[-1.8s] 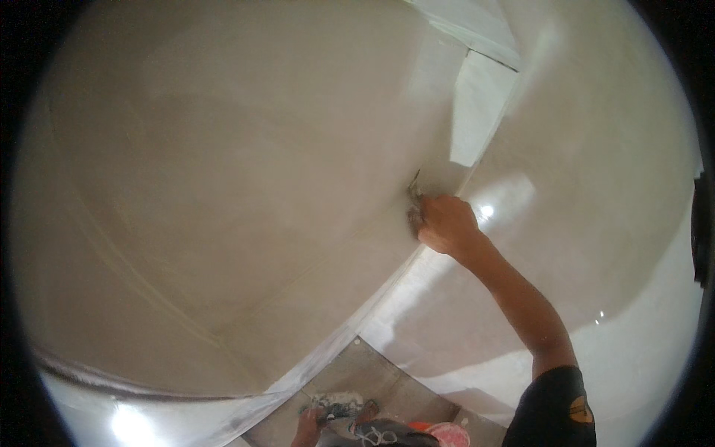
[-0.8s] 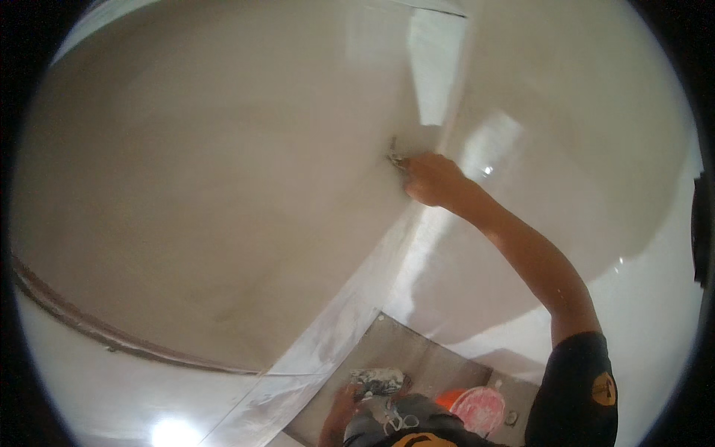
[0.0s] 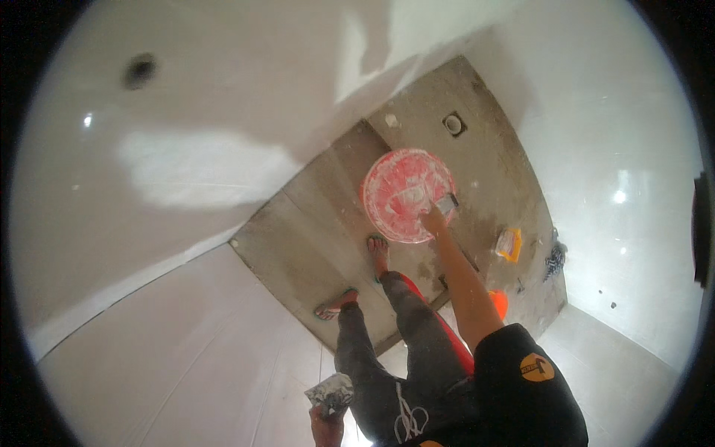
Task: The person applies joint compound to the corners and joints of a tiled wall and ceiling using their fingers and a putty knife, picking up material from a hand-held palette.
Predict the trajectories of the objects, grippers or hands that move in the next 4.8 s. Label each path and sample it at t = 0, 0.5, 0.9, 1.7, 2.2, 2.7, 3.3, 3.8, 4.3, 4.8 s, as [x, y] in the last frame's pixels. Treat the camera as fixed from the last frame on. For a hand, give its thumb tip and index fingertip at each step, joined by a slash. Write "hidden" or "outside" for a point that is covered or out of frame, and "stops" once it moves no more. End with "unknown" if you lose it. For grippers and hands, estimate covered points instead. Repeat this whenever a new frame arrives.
compound-covered metal palette blade: [331, 392] [352, 385] [324, 406] [306, 404] [303, 399] [309, 386] [305, 379] [303, 381] [306, 370] [301, 373]
left hand: [325, 398]/[329, 384] [359, 397]/[353, 388] [334, 423]/[326, 415] [322, 414]/[314, 407] [326, 404]/[316, 408] [325, 397]/[322, 393] [331, 383]/[322, 391] [327, 391]/[314, 388] [334, 376]/[324, 381] [329, 381]/[320, 383]
right hand: [429, 209]/[441, 194] [423, 214]/[428, 194] [214, 371]/[183, 363] unknown

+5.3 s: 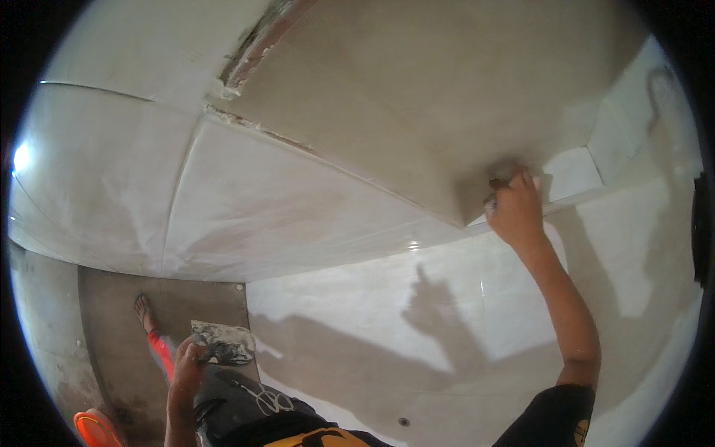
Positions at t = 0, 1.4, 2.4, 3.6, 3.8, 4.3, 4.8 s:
compound-covered metal palette blade: [223, 343] [224, 345] [290, 326] [227, 316] [231, 319] [234, 323] [244, 323]
left hand: [204, 358]/[200, 346] [203, 366]/[199, 352] [263, 312]/[273, 308] [197, 322]/[200, 312] [202, 318]/[204, 313] [206, 321]/[213, 320] [213, 315]/[220, 315]
right hand: [489, 203]/[492, 191] [465, 200]/[460, 187] [329, 399]/[331, 349] [422, 236]/[438, 213] [439, 241]/[454, 217] [427, 239]/[432, 216] [435, 227]/[430, 222]

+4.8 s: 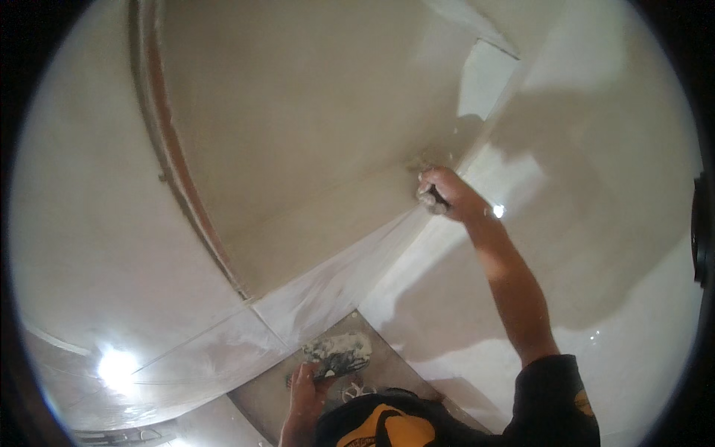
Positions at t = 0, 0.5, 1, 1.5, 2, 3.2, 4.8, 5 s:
compound-covered metal palette blade: [337, 355] [335, 352] [339, 351] [330, 369] [329, 373] [311, 371] [310, 377] [319, 379]
left hand: [311, 365]/[318, 360] [307, 362]/[320, 356] [314, 364]/[331, 357] [302, 376]/[319, 366] [305, 378]/[324, 373] [289, 378]/[305, 370] [292, 385]/[309, 374] [301, 389]/[311, 382]
right hand: [418, 184]/[413, 181] [382, 380]/[370, 353] [391, 403]/[366, 364] [422, 217]/[417, 174] [442, 212]/[428, 191] [381, 222]/[378, 207] [426, 220]/[405, 186] [426, 217]/[410, 190]

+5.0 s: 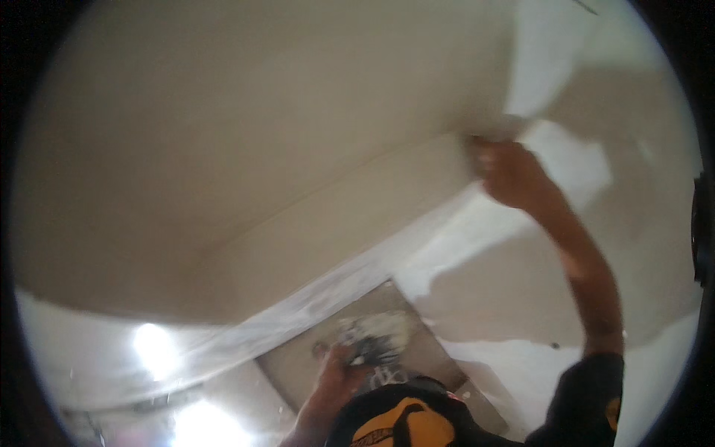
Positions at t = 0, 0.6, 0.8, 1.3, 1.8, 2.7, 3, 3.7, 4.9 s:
compound-covered metal palette blade: [374, 340] [365, 342] [306, 364] [264, 397] [269, 393] [289, 398] [352, 367] [292, 416] [257, 413]
left hand: [354, 349]/[364, 343] [348, 360]/[349, 350] [313, 386]/[313, 372] [278, 410]/[272, 400] [277, 406]/[280, 397] [273, 414]/[287, 399] [318, 386]/[337, 375] [301, 430]/[302, 413] [290, 424]/[259, 410]
right hand: [497, 174]/[480, 147] [409, 384]/[411, 375] [375, 376]/[351, 352] [236, 302]/[226, 268] [319, 415]/[270, 384] [410, 264]/[395, 236] [409, 398]/[394, 379] [230, 277]/[219, 249] unknown

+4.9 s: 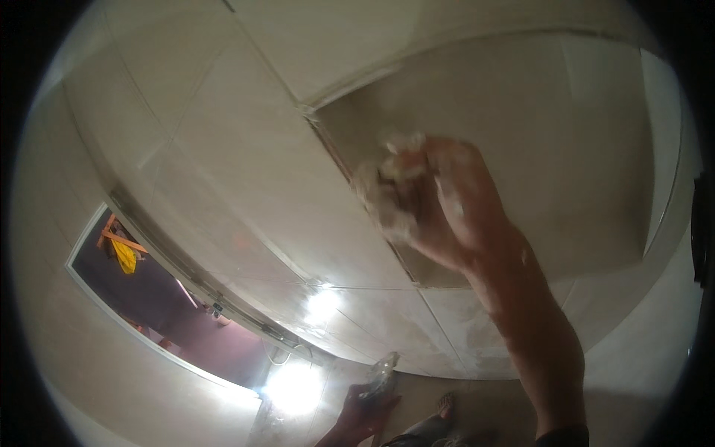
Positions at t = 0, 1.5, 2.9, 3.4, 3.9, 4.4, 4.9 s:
compound-covered metal palette blade: [383, 373] [373, 378] [386, 396] [407, 403] [508, 415] [486, 401] [484, 394]
left hand: [395, 397]/[386, 374] [362, 390]/[374, 392] [391, 410]/[380, 397] [405, 413]/[404, 399] [477, 424]/[481, 399] [457, 408]/[458, 385] [446, 390]/[456, 378]
right hand: [410, 150]/[368, 153] [429, 133]/[408, 119] [389, 192]/[377, 161] [466, 421]/[469, 387] outside/[529, 428] [497, 437]/[502, 411] [498, 442]/[519, 415]

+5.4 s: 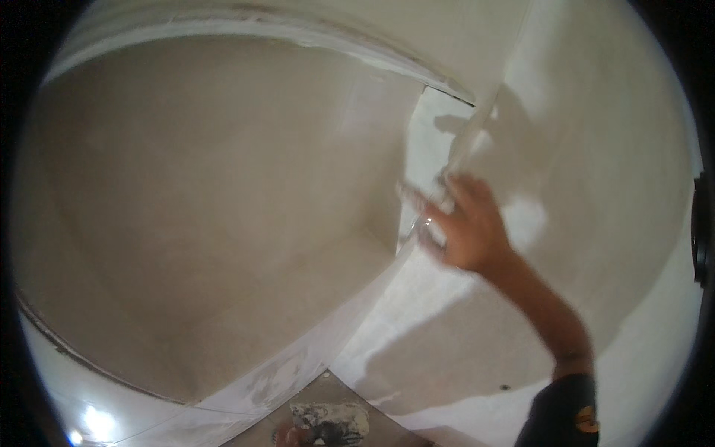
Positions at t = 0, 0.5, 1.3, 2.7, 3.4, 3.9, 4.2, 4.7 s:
compound-covered metal palette blade: [330, 424] [352, 415] [358, 405] [416, 375] [389, 416] [398, 415] stops
left hand: [284, 425]/[299, 422] [334, 434]/[333, 424] [333, 419]/[343, 413] [385, 393]/[390, 386] [365, 419]/[382, 407] [374, 425]/[392, 410] [370, 422]/[388, 413] [376, 420]/[394, 409]
right hand: [425, 227]/[415, 186] [450, 148]/[448, 104] [478, 160]/[478, 116] [463, 385]/[446, 359] [517, 148]/[516, 87] [520, 163]/[525, 110] [512, 146]/[515, 91] [539, 165]/[542, 118]

